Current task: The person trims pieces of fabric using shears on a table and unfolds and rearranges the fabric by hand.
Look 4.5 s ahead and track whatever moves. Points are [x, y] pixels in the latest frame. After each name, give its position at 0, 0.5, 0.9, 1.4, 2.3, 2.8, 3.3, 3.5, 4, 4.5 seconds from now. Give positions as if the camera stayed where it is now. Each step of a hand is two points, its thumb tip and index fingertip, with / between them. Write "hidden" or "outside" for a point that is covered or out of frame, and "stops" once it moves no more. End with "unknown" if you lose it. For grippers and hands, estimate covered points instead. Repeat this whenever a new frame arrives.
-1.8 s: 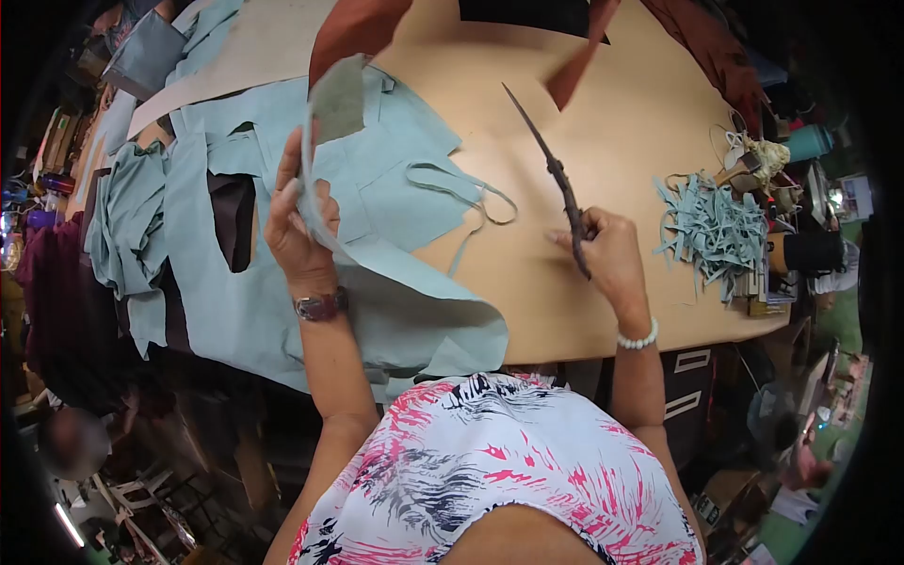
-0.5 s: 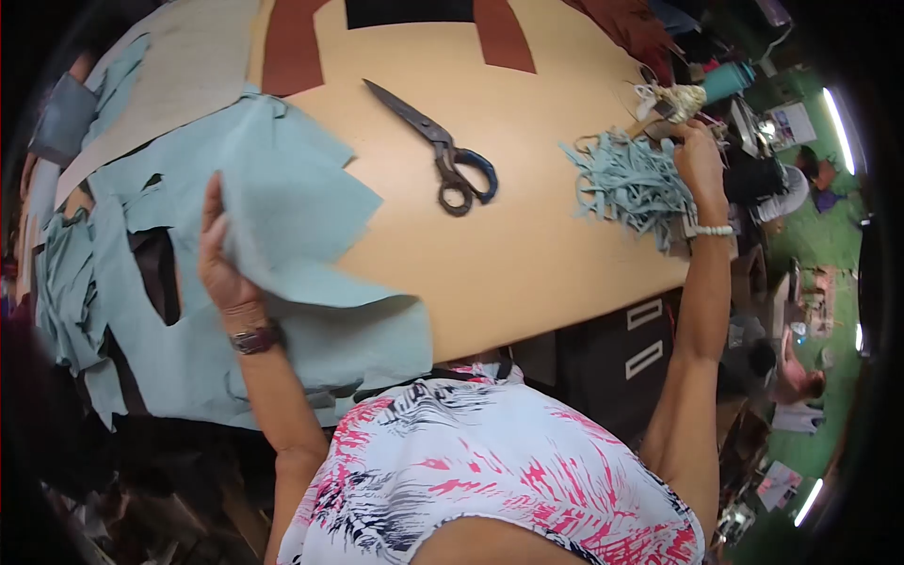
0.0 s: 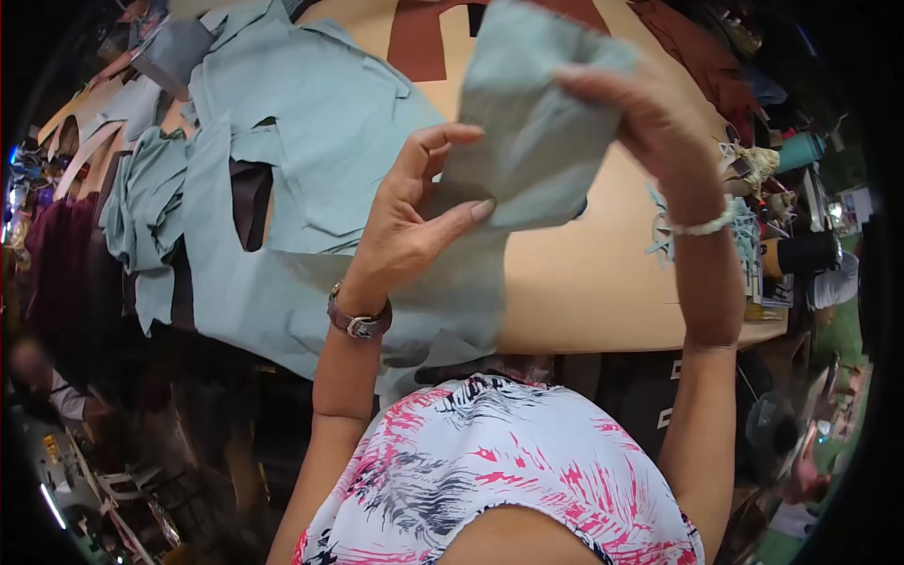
large black shears: [542, 145] [542, 145] [542, 145] [542, 145] [578, 228] [570, 296] [558, 281] stops
large light blue fabric piece: [318, 297] [443, 294] [416, 260] [257, 221] [288, 237] [290, 237] [290, 247] stops
left hand: [486, 204]/[485, 140] [359, 256]/[356, 237] [272, 235]/[280, 222] [188, 64]/[192, 36] [498, 224]/[507, 203] [504, 228]/[514, 211] stops
right hand: [572, 76]/[545, 54] [801, 96]/[776, 61] [792, 117]/[773, 89] [524, 157]/[522, 145] [592, 293]/[604, 287] [577, 360]/[596, 360] [556, 334]/[576, 336] [558, 332]/[578, 334] [561, 334]/[581, 336] [565, 339]/[584, 344]

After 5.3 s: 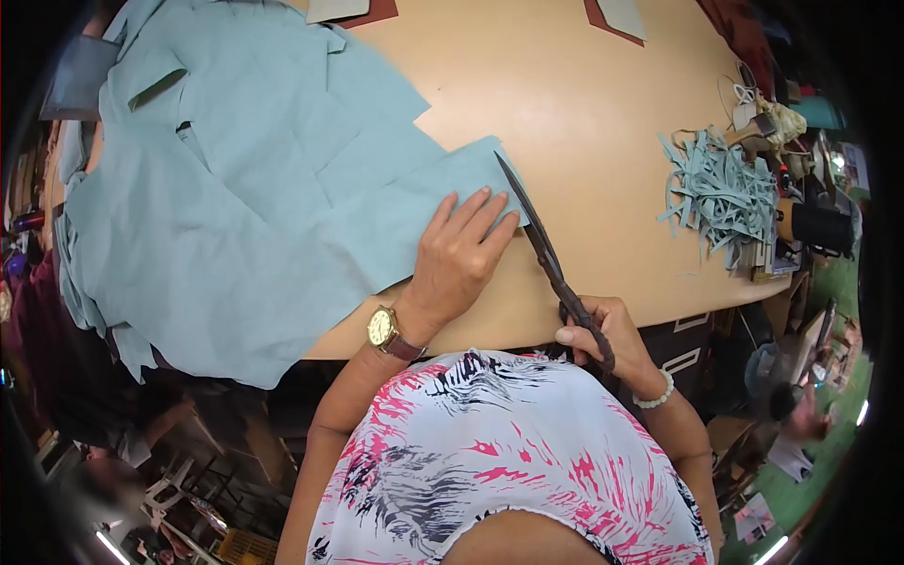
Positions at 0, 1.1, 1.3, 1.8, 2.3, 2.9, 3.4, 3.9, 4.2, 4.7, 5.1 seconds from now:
large black shears: [548, 260] [544, 252] [544, 259] [591, 141] [561, 99] stops
large light blue fabric piece: [219, 261] [227, 262] [230, 264] [208, 289] [195, 330] [181, 336] [189, 271] [176, 294] [89, 305] [109, 365] [257, 165]
left hand: [493, 235]/[510, 214] [497, 252]/[512, 232] [497, 256]/[513, 237] [489, 249]/[505, 230] [460, 231]/[457, 207] [490, 259]/[484, 245] [118, 266]/[92, 287] [92, 295]/[77, 293] [48, 348]/[27, 330] unknown
right hand: [554, 333]/[574, 337] [547, 323]/[574, 333] [548, 330]/[575, 340] [595, 208]/[617, 203] [536, 177]/[529, 153] [618, 104]/[614, 103] [179, 153]/[196, 132] [130, 208]/[137, 210] [318, 167]/[290, 104] [572, 104]/[552, 41] [409, 54]/[408, 63]

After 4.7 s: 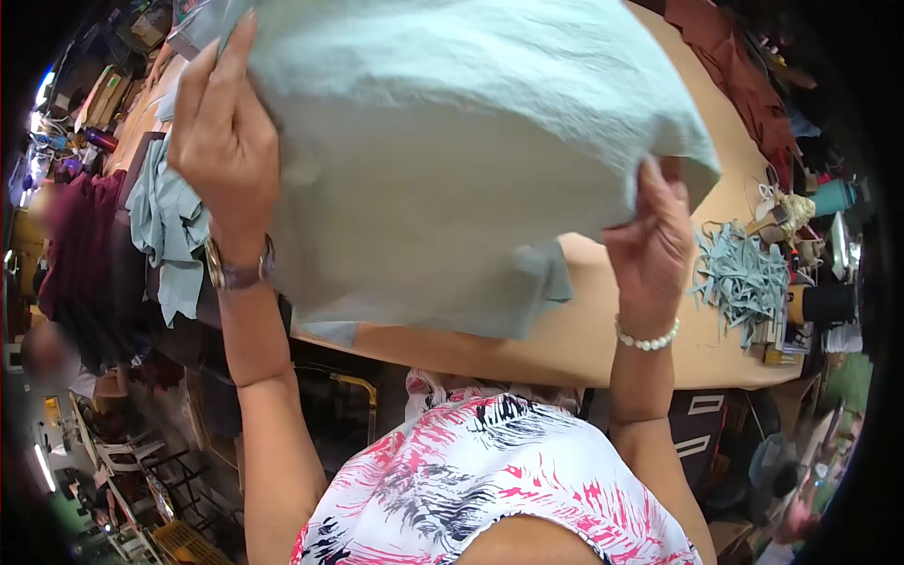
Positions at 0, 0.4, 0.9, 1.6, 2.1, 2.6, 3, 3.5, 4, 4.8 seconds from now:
large black shears: [620, 186] [620, 186] [620, 186] [625, 190] [646, 348] [602, 387] [597, 384] [596, 384] [598, 385] [584, 375]
large light blue fabric piece: [431, 141] [410, 161] [399, 169] [369, 191] [379, 222] [396, 238] [402, 251] [401, 254] [404, 255] [411, 266]
left hand: [233, 71]/[251, 19] [361, 46]/[369, 11] [416, 188]/[395, 147] [501, 323]/[489, 280] [530, 371]/[536, 337] [529, 371]/[541, 353] [533, 376]/[544, 361] [534, 377]/[545, 361] [534, 378]/[545, 363] [533, 385]/[545, 370]
right hand: [639, 161]/[631, 129] [525, 126]/[521, 133] [516, 144]/[519, 137] [631, 244]/[638, 231] [652, 417]/[667, 405] [629, 456]/[646, 435] [615, 448]/[636, 432] [613, 447]/[635, 432] [613, 442]/[637, 434] [606, 440]/[626, 423]

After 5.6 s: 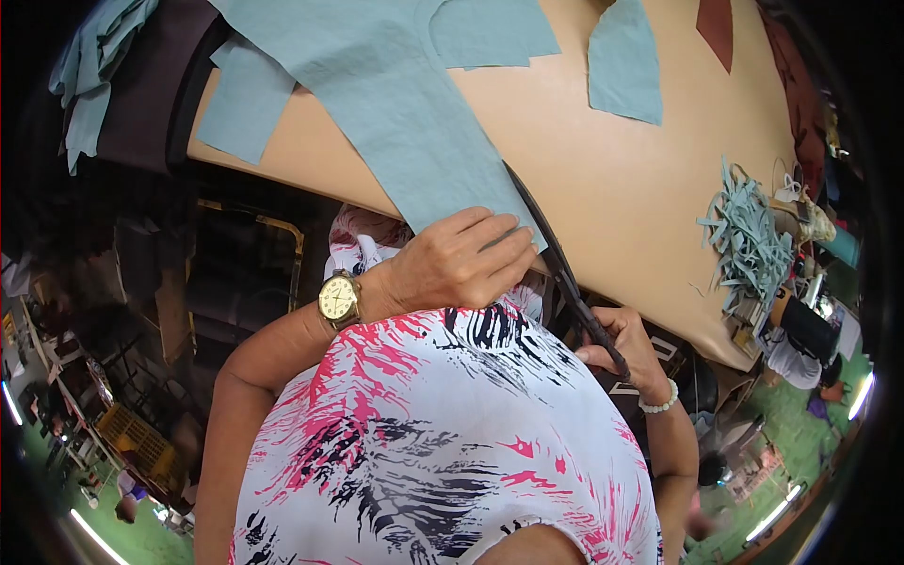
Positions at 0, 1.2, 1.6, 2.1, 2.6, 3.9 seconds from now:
large black shears: [559, 268] [549, 245] [550, 247] [546, 236] [533, 214] [535, 218]
large light blue fabric piece: hidden [359, 36] [361, 40] [356, 43] [354, 46] [350, 0]
right hand: [570, 356]/[595, 350] [556, 338]/[578, 329] [555, 338]/[580, 330] [562, 340]/[583, 325] [557, 313]/[574, 307] [548, 304]/[575, 309]

